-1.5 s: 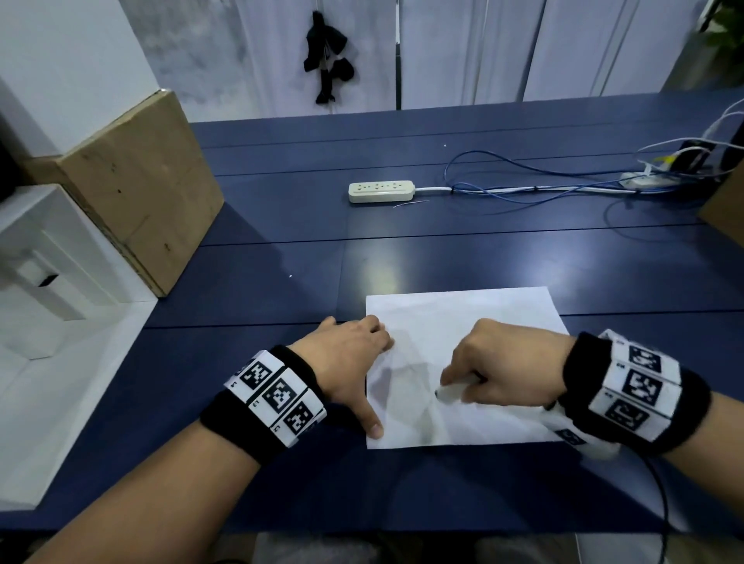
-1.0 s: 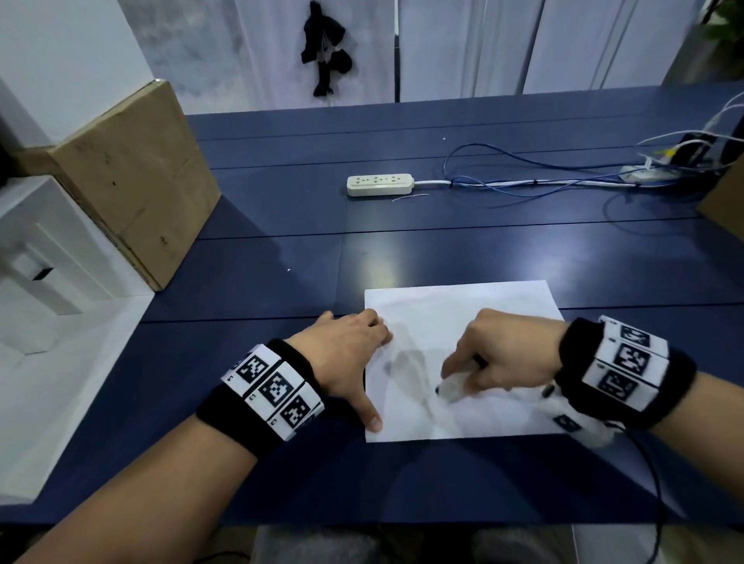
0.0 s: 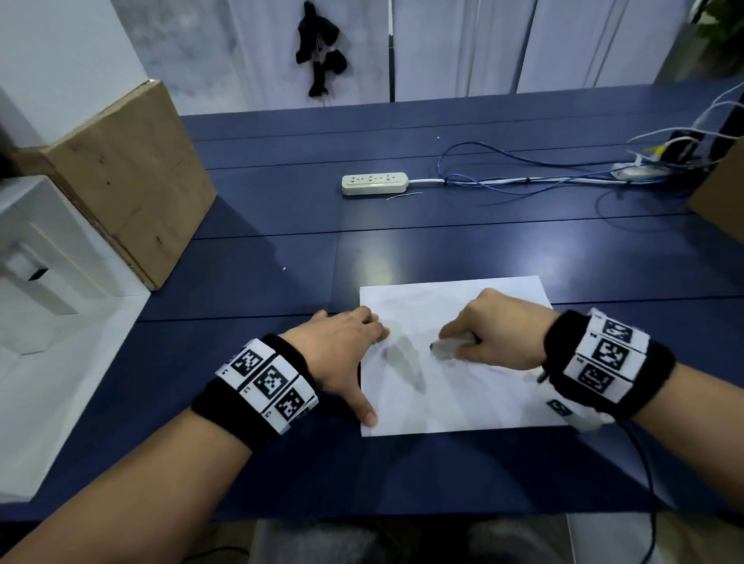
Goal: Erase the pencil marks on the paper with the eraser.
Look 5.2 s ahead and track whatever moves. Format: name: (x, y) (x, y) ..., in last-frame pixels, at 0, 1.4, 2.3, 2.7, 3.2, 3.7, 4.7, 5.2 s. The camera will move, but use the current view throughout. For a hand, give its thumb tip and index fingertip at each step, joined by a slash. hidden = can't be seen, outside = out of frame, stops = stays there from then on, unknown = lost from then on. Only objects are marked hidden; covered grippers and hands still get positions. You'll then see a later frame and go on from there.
white eraser: (449, 345) (444, 349) (460, 400) (460, 394) (461, 375) (447, 351) (455, 341) (467, 387)
left hand: (377, 428)/(386, 335) (390, 415)/(395, 339) stops
right hand: (447, 348)/(443, 341) (455, 348)/(434, 341) (464, 398)/(443, 387) (463, 393)/(442, 382) (456, 385)/(448, 376) (446, 352)/(453, 352) (455, 344)/(454, 344) (463, 392)/(452, 381)

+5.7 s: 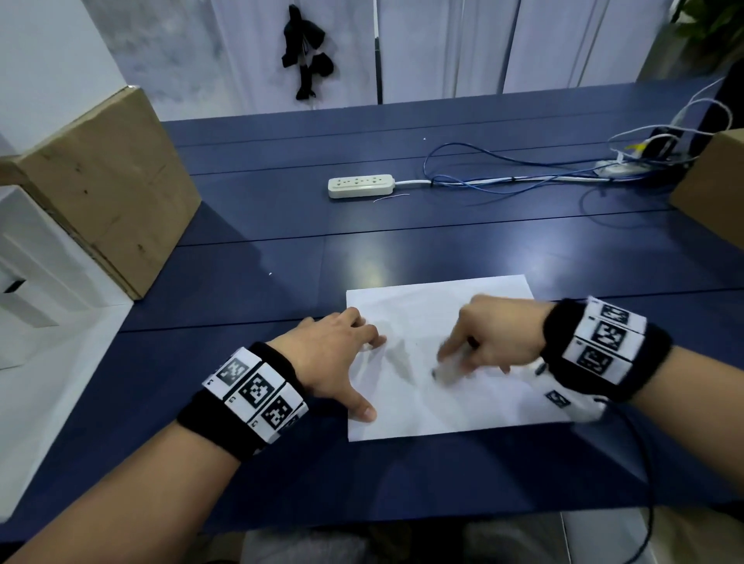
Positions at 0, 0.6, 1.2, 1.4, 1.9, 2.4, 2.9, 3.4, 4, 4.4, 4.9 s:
white eraser: (450, 367) (450, 346) (451, 359) (453, 357) (459, 387) (452, 338) (452, 329) (465, 379) (460, 333) (464, 332) (470, 370)
right hand: (446, 368)/(442, 360) (445, 350)/(449, 351) (445, 361)/(447, 357) (454, 360)/(447, 361) (455, 397)/(454, 389) (451, 346)/(448, 347) (444, 328)/(462, 333) (466, 378)/(453, 377) (450, 340)/(450, 341) (452, 337)/(455, 342) (475, 374)/(457, 372)

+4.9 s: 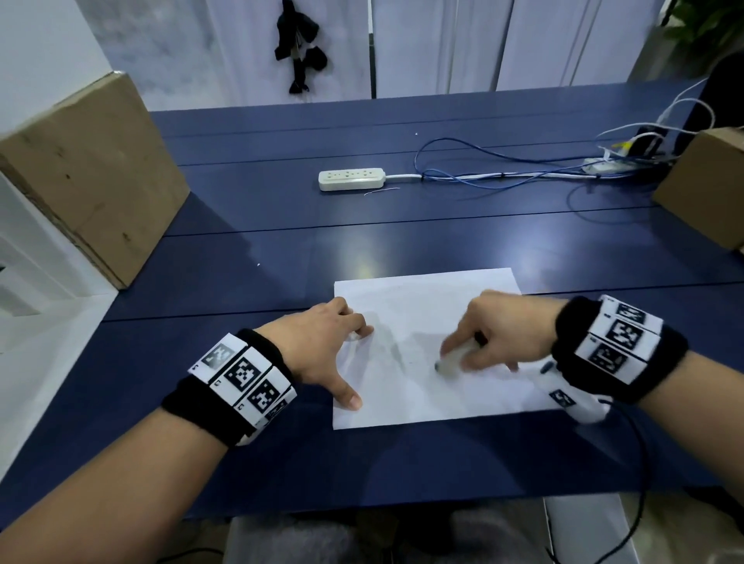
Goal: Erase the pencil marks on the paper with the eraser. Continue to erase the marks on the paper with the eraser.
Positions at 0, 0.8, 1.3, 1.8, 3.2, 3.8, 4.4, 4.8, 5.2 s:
white eraser: (455, 359) (454, 367) (448, 322) (460, 378) (495, 287) (469, 304) (454, 279) stops
left hand: (357, 407)/(368, 332) (358, 408)/(367, 332) (363, 407)/(375, 329) (364, 406)/(377, 329) (440, 324)/(425, 293) (440, 331)/(424, 302) (443, 330)/(430, 296) stops
right hand: (459, 363)/(442, 362) (453, 376)/(440, 367) (438, 321)/(460, 324) (460, 379)/(452, 378) (492, 292)/(490, 286) (470, 309)/(472, 308) (463, 284)/(462, 288) stops

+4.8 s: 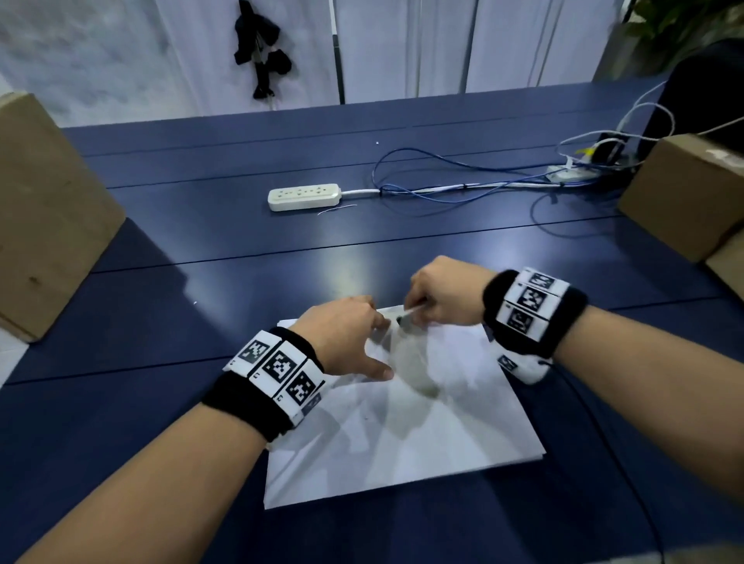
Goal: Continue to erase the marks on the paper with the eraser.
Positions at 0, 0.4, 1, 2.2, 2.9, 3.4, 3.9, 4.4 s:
white eraser: (409, 313) (409, 316) (411, 348) (419, 328) (412, 306) (418, 304) (418, 323) (436, 355)
right hand: (413, 324)/(415, 324) (408, 323)/(411, 322) (420, 350)/(409, 348) (426, 334)/(425, 337) (416, 316)/(417, 316) (413, 313)/(421, 312) (417, 329)/(419, 330) (439, 360)/(433, 356)

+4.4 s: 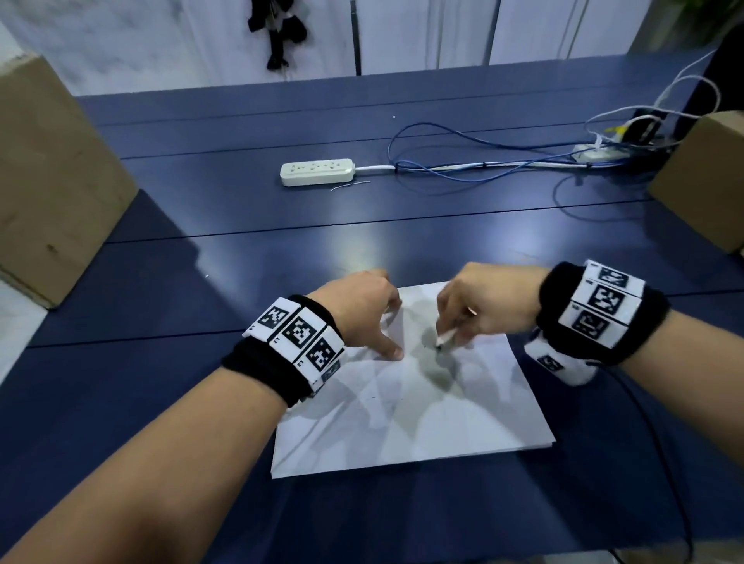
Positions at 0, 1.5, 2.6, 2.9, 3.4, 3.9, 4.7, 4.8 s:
white eraser: (446, 337) (426, 297) (447, 328) (435, 283) (449, 319) (458, 332) (445, 300) (456, 319)
left hand: (398, 356)/(381, 319) (401, 354)/(393, 308) stops
right hand: (450, 342)/(443, 338) (429, 307)/(424, 303) (452, 336)/(447, 333) (427, 293)/(448, 292) (454, 323)/(446, 319) (462, 345)/(452, 339) (449, 306)/(441, 301) (460, 325)/(449, 320)

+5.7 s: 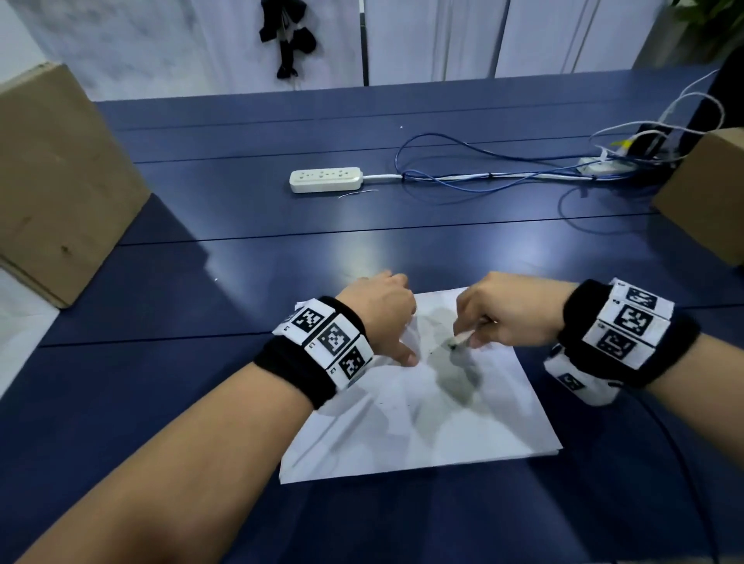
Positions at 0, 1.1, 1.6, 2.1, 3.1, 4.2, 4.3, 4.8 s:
white eraser: (463, 338) (455, 272) (467, 340) (453, 297) (460, 300) (461, 288) (461, 298) (470, 331)
left hand: (415, 359)/(396, 327) (417, 362)/(433, 306) (419, 359)/(438, 298) (421, 362)/(434, 302) (417, 360)/(410, 315) stops
right hand: (472, 345)/(460, 345) (461, 275)/(447, 273) (473, 342)/(462, 339) (453, 307)/(454, 299) (457, 311)/(455, 306) (449, 299)/(462, 296) (452, 307)/(460, 301) (473, 337)/(467, 330)

